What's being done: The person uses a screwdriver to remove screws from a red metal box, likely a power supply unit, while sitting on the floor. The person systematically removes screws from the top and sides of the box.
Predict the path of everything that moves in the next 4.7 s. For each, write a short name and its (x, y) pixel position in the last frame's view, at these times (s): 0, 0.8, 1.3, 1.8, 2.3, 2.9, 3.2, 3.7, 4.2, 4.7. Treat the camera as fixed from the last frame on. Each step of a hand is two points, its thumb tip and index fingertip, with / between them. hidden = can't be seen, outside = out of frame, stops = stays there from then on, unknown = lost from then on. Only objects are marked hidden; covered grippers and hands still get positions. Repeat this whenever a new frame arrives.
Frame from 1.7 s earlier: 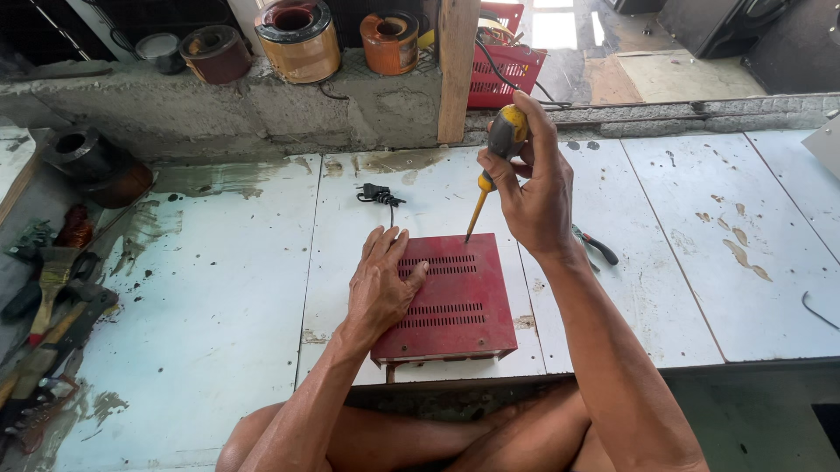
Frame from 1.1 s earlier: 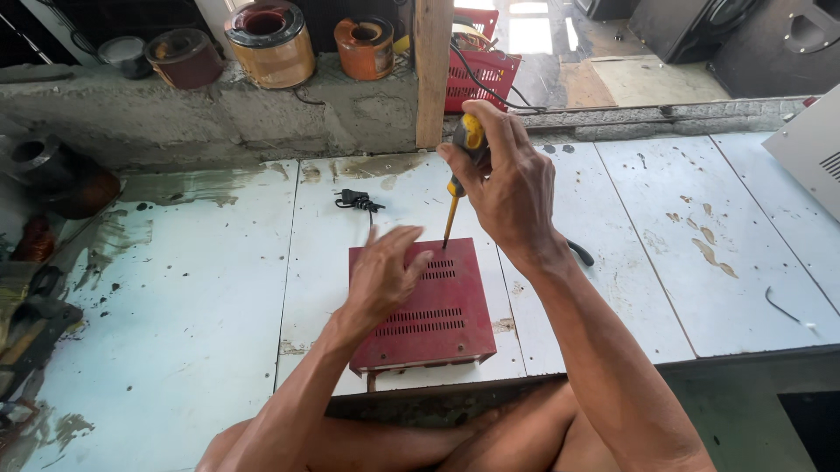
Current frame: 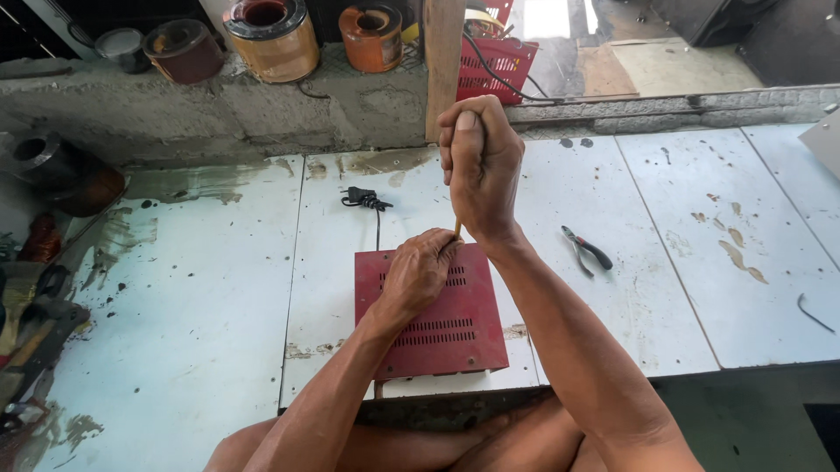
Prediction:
right hand: (471, 115)/(439, 127) (465, 112)/(452, 155) (459, 124)/(426, 120) (486, 108)/(471, 83) (463, 108)/(436, 118) (464, 110)/(446, 157) (441, 113)/(435, 129) (458, 133)/(428, 127) (465, 112)/(431, 137) (474, 113)/(446, 152)

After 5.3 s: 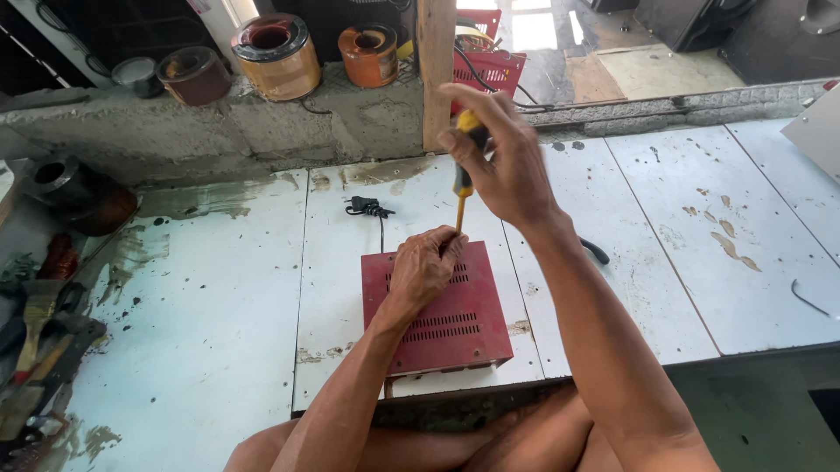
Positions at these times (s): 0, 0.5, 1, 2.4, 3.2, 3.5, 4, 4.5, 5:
yellow and gray screwdriver: (465, 177) (457, 184) (452, 186) (461, 177) (465, 176) (483, 172) (567, 218) (489, 268) (483, 268)
small screw: hidden hidden hidden hidden hidden (459, 244) (442, 225) (290, 259) (185, 316)
left hand: (464, 239)/(463, 244) (447, 251)/(459, 249) (458, 256)/(460, 253) (459, 246)/(462, 249) (458, 254)/(460, 247) (461, 252)/(459, 249) (439, 225)/(441, 225) (288, 251)/(285, 249) (185, 320)/(184, 313)
right hand: (444, 136)/(446, 93) (441, 143)/(433, 106) (441, 145)/(414, 124) (470, 162)/(448, 144) (457, 219)/(450, 216) (473, 216)/(459, 191) (507, 229)/(511, 214) (449, 255)/(446, 251) (445, 255)/(442, 252)

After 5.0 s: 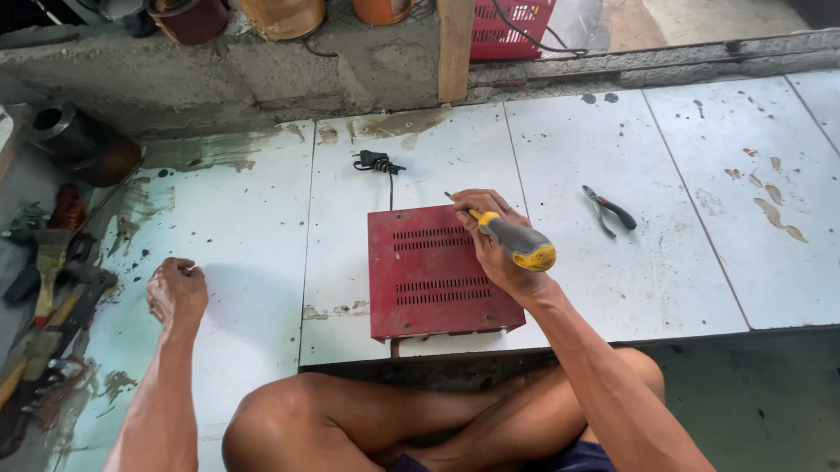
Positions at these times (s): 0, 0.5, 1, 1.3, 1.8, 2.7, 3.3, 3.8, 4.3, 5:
yellow and gray screwdriver: (500, 229) (471, 154) (418, 130) (405, 129) (389, 141) (376, 138) (368, 137) (365, 124) (363, 127) (372, 132)
left hand: (192, 273)/(191, 266) (361, 214)/(366, 190) (387, 220)/(402, 210) (384, 220)/(400, 213) (393, 212)/(405, 207) (401, 205)/(403, 217) (400, 205)/(400, 222) (400, 201)/(399, 222) (403, 206)/(402, 213) (399, 203)/(402, 210)
right hand: (459, 214)/(455, 210) (421, 183)/(420, 187) (390, 172)/(397, 180) (385, 173)/(395, 179) (373, 182)/(389, 184) (366, 67)/(349, 73) (349, 67)/(333, 75) (350, 51)/(348, 72) (357, 49)/(361, 85) (356, 44)/(346, 80)

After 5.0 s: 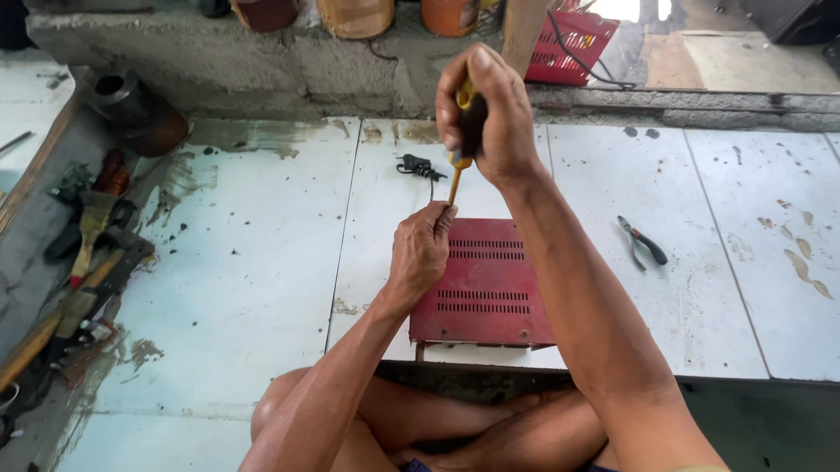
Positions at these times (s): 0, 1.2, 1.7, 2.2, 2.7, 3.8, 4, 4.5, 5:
yellow and gray screwdriver: (466, 143) (462, 149) (456, 157) (471, 154) (474, 151) (478, 148) (467, 154) (469, 153) (460, 156)
left hand: (453, 211)/(454, 218) (436, 232)/(438, 189) (436, 230)/(440, 201) (437, 227)/(443, 210) (435, 227)/(447, 217) stops
right hand: (473, 61)/(449, 91) (442, 101)/(442, 68) (442, 110)/(427, 72) (475, 103)/(455, 65) (477, 97)/(455, 65) (460, 114)/(469, 54) (444, 101)/(455, 65) (455, 99)/(444, 67) (454, 111)/(440, 62)

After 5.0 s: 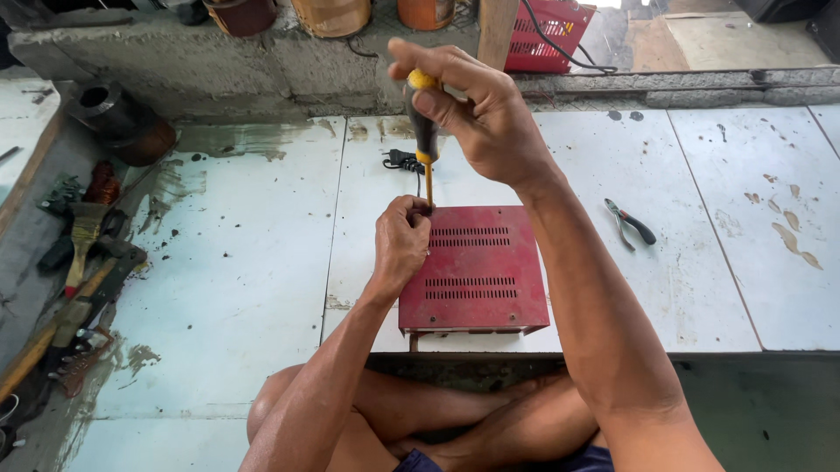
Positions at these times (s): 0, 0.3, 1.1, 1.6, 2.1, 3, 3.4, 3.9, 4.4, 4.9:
yellow and gray screwdriver: (425, 140) (428, 139) (429, 133) (428, 137) (429, 133) (439, 129) (430, 135) (451, 132) (457, 134) (439, 137)
left hand: (417, 219)/(433, 212) (415, 218)/(432, 212) (418, 220)/(433, 212) (429, 219)/(433, 211) (432, 213)/(434, 211) (433, 200)/(440, 200) (427, 213)/(432, 206) stops
right hand: (416, 96)/(396, 47) (391, 89)/(408, 52) (415, 88)/(391, 52) (398, 85)/(403, 55) (392, 98)/(407, 42) (466, 83)/(436, 47) (416, 185)/(412, 168) (433, 180)/(422, 161) (445, 182)/(429, 163) (431, 184)/(425, 173)

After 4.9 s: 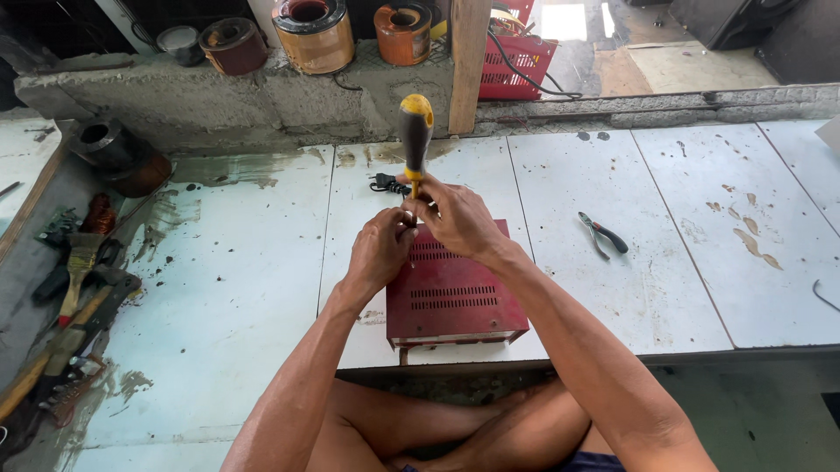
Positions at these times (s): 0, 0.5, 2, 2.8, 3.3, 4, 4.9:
yellow and gray screwdriver: (415, 157) (545, 184) (562, 233) (534, 210) (516, 202) (517, 189) (510, 190)
red vented metal box: (454, 282) (454, 282) (445, 241) stops
left hand: (413, 231)/(411, 225) (327, 233)/(326, 232) (486, 287)/(482, 245) (488, 286)/(488, 251) (499, 278)/(489, 260) (498, 264)/(494, 264) (502, 266)/(498, 265)
right hand: (409, 200)/(404, 190) (484, 222)/(477, 209) (522, 262)/(513, 257) (505, 242)/(500, 237) (491, 241)/(493, 236) (527, 137)/(500, 144) (525, 151)/(496, 168)

